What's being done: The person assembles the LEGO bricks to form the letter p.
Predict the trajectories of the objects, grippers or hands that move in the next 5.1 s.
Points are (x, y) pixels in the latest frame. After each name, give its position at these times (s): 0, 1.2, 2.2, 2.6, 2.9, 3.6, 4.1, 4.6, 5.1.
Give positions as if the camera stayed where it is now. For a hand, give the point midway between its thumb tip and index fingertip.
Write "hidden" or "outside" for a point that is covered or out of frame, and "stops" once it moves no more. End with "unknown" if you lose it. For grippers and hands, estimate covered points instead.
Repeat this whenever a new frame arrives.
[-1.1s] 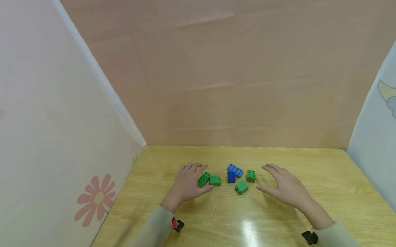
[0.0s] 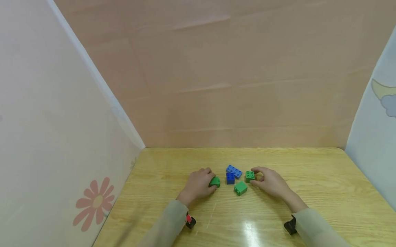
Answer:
green square brick: (215, 182) (221, 189) (233, 210) (233, 210) (233, 211) stops
green square brick: (250, 176) (253, 179) (247, 193) (241, 198) (237, 203) (234, 204) stops
left hand: (219, 184) (227, 191) (236, 214) stops
right hand: (254, 178) (256, 181) (250, 195) (245, 201) (241, 206) (238, 207) stops

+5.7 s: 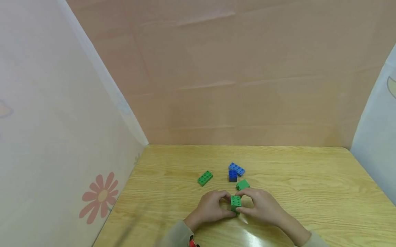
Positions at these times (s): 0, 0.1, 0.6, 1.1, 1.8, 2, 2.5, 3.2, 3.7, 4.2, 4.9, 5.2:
light blue long brick: (237, 169) (237, 169) (237, 169) (237, 169) (237, 168) (236, 168) (237, 167) (241, 166) (242, 172) (243, 181) (243, 196) (242, 198)
right hand: (240, 206) (240, 206) (245, 187) (244, 171) (242, 171) (241, 171) (241, 170) (245, 169) (246, 174) (246, 185) (245, 200) (245, 203)

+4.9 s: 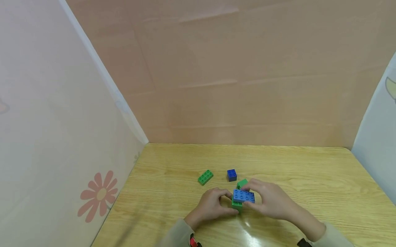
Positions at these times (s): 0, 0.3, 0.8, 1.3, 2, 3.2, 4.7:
right hand: (246, 201) (246, 204) (244, 204) (243, 203) (242, 190) (236, 175) (238, 177)

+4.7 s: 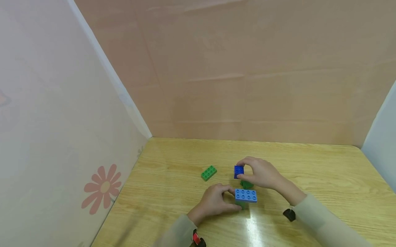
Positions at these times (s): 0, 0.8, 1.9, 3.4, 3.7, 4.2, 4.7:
dark blue square brick: (239, 172) (244, 183) (241, 189) stops
green square brick: (247, 184) (247, 184) (247, 184) (248, 182) (248, 182) (250, 179) (255, 171)
right hand: (242, 174) (246, 185) (243, 195) (250, 185) (249, 187) (250, 184) (256, 175)

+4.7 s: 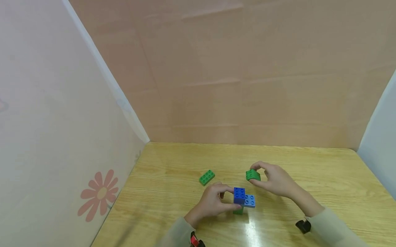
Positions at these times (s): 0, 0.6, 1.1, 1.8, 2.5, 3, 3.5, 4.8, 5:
green square brick: (253, 176) (256, 188) (256, 194) stops
right hand: (254, 179) (261, 191) (261, 198) (261, 202) (262, 202) (263, 203) (262, 203) (257, 200) (256, 199)

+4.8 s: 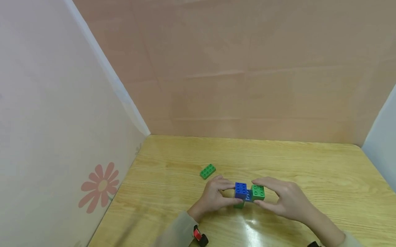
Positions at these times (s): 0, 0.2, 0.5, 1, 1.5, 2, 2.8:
right hand: (258, 195) (257, 195) (256, 195) (244, 194) (245, 192) (243, 170) (220, 168)

